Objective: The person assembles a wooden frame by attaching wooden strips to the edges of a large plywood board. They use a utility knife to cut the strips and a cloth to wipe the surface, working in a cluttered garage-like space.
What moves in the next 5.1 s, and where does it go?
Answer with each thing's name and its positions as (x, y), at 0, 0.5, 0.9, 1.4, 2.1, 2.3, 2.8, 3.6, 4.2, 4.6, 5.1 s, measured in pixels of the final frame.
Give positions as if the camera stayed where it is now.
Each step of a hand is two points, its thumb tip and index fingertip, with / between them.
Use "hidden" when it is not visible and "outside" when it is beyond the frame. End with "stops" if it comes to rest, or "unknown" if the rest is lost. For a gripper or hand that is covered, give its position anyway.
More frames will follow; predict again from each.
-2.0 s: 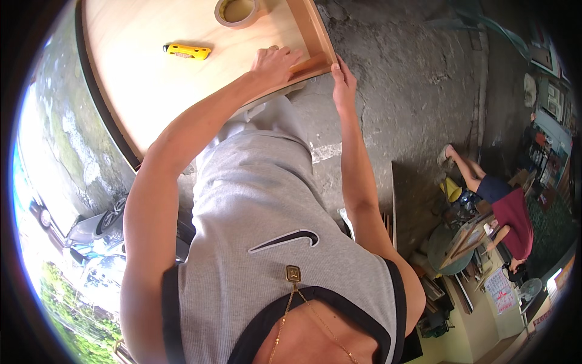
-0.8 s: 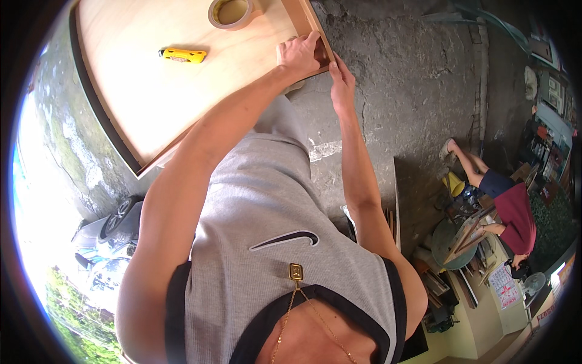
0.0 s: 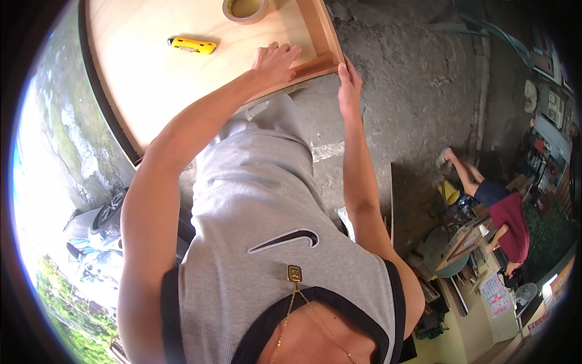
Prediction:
left hand: (292, 72)/(292, 56) (256, 87)/(255, 72) (253, 89)/(255, 76) (230, 99)/(239, 78) (218, 108)/(234, 82) (209, 108)/(222, 82) (192, 120)/(202, 93) (172, 133)/(176, 108) (169, 135)/(168, 109) (157, 142)/(154, 120) (155, 144)/(152, 122)
right hand: (341, 63)/(341, 55) (344, 62)/(344, 54) (344, 63)/(344, 56) (346, 63)/(347, 55) (347, 63)/(348, 56) (347, 63)/(348, 55) (351, 63)/(352, 56) (358, 62)/(362, 58) (359, 61)/(364, 59) (361, 59)/(367, 58) (362, 60)/(370, 59)

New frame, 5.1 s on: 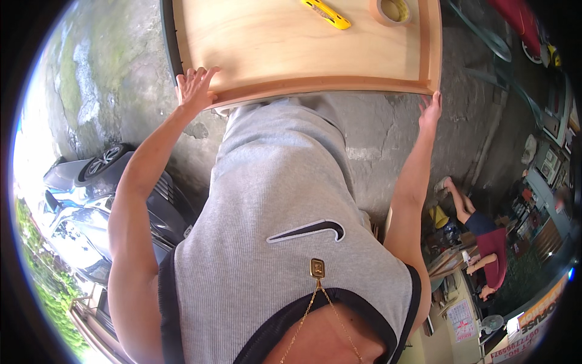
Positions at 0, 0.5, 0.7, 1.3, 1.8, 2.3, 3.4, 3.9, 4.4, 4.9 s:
light blue cloth: hidden hidden hidden hidden hidden outside (332, 37) (340, 76) (420, 72) (421, 70)
left hand: (212, 95)/(219, 69) (200, 101)/(204, 76) (198, 101)/(204, 76) (195, 103)/(203, 76) (192, 102)/(204, 73) (193, 97)/(200, 75) (293, 78)/(290, 67) (309, 65)/(308, 57) (228, 73)/(204, 78) (218, 85)/(188, 95)

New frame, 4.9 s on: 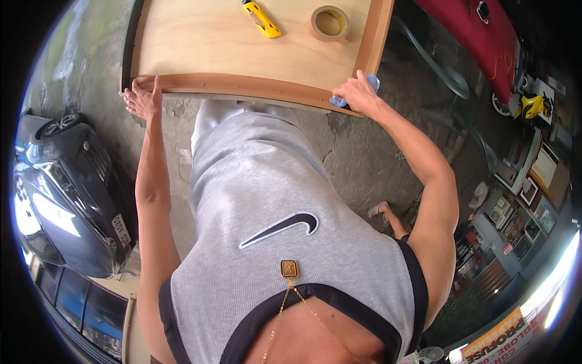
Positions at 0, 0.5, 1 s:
light blue cloth: (355, 92) (295, 76) (196, 71)
left hand: (158, 77)/(133, 80) (115, 87)/(125, 93) (118, 84)/(136, 86)
right hand: (348, 95)/(342, 99) (286, 83)/(283, 87) (188, 80)/(181, 81)

